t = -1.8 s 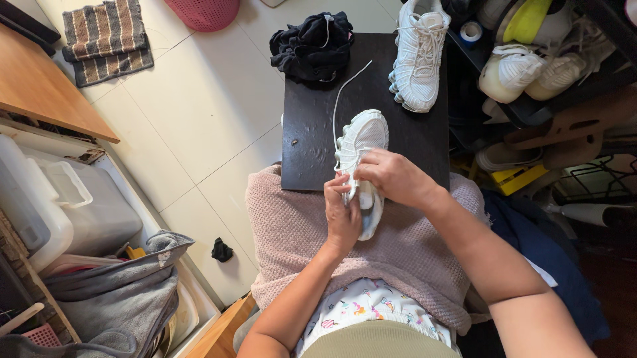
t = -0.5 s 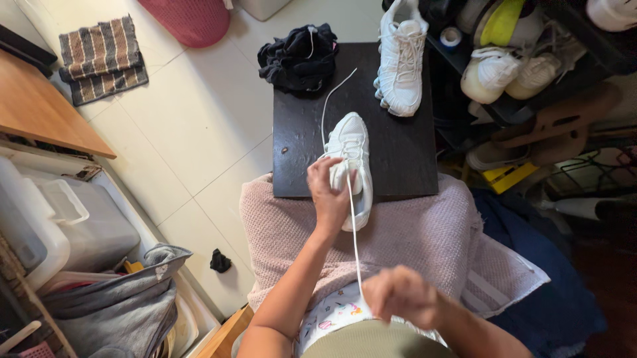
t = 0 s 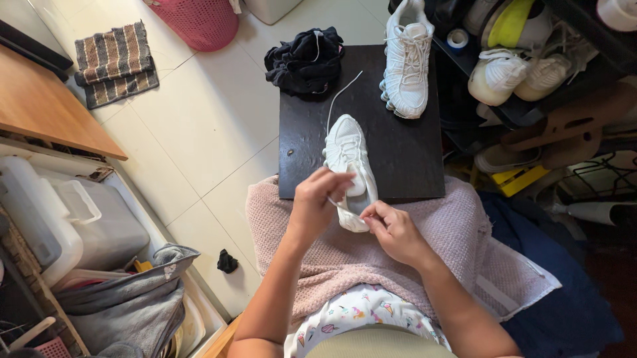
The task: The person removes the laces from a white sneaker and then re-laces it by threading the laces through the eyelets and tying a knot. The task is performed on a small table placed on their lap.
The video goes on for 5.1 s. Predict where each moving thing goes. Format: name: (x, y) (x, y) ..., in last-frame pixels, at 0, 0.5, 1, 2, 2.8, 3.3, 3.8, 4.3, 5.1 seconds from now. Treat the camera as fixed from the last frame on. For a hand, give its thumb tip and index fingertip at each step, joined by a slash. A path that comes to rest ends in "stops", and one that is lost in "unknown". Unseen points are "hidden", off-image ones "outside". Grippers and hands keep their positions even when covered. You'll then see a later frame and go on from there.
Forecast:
white shoelace: (345, 209) (331, 195) (345, 192) (346, 169) (353, 170) (356, 170) (358, 164) (359, 166) (365, 182)
left hand: (343, 186)/(351, 172) (326, 233)/(331, 223) (358, 213)/(361, 201) (348, 184)/(346, 177) (348, 179)/(349, 174) (348, 179)/(348, 179) (356, 186)/(356, 167) (355, 180)/(355, 171) (362, 207)/(372, 194)
right hand: (367, 219)/(365, 218) (379, 228)/(369, 222) (365, 211)/(364, 203) (369, 192)/(364, 181) (366, 193)/(361, 183) (361, 197)/(358, 187) (364, 195)/(362, 187) (363, 195)/(362, 186) (363, 190)/(367, 179)

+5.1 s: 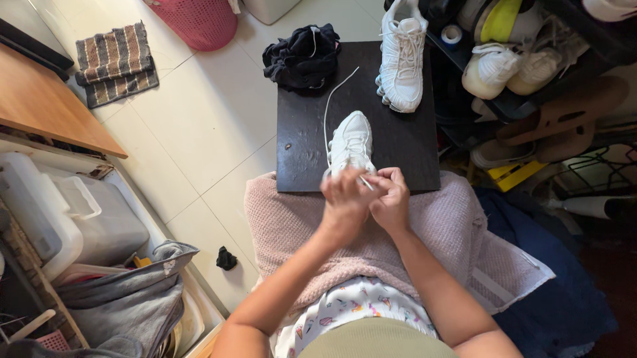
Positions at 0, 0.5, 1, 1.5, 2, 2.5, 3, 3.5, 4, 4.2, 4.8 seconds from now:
white sneaker: (352, 163) (352, 167) (356, 171) (360, 175) (355, 175) (347, 172) (348, 179) (355, 178) (331, 170) (326, 166) (321, 165)
white shoelace: (364, 180) (369, 190) (392, 217) (402, 214) (379, 217) (343, 169) (329, 163) (332, 166) (326, 141) (331, 140) (420, 130)
left hand: (362, 204)/(372, 192) (373, 223)/(351, 192) (374, 226)/(353, 200) (355, 203)/(354, 184) (351, 198)/(351, 189) (353, 203)/(356, 194) (352, 203)/(359, 194) (349, 197)/(356, 189) (316, 161)/(319, 158) (309, 154)/(313, 142) (322, 152)/(305, 145)
right hand: (363, 187)/(366, 177) (392, 212)/(390, 209) (462, 290)/(465, 279) (491, 279)/(491, 271) (431, 298)/(423, 301) (365, 214)/(355, 208) (339, 174)/(336, 165) (341, 171)/(341, 162) (338, 150)/(341, 150) (342, 146)/(345, 147) (546, 54)/(534, 61)

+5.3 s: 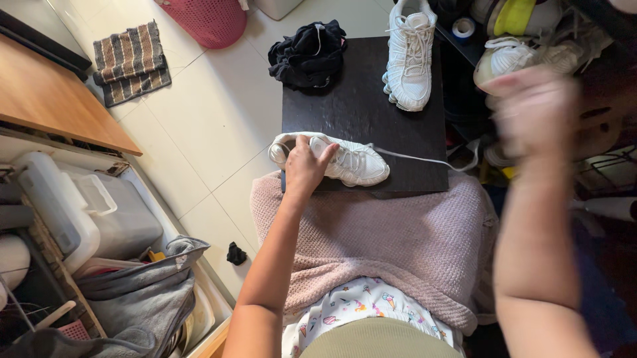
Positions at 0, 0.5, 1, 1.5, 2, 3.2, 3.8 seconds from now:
white sneaker: (330, 159) (332, 154) (317, 207) (317, 207) (331, 202) (328, 163) (329, 163)
white shoelace: (423, 160) (392, 139) (367, 179) (368, 204) (363, 164) (355, 139) (354, 142)
left hand: (337, 146)/(311, 145) (339, 143)/(313, 137) (368, 183)/(365, 165) (359, 229)/(358, 229) (338, 185)/(333, 174) (334, 169)/(315, 160) (336, 171)/(321, 159)
right hand: (496, 91)/(492, 95) (349, 146)/(350, 133) (374, 160)/(378, 157) (375, 192)/(373, 185) (411, 149)/(404, 136) (358, 177)/(357, 176) (355, 178)/(354, 175)

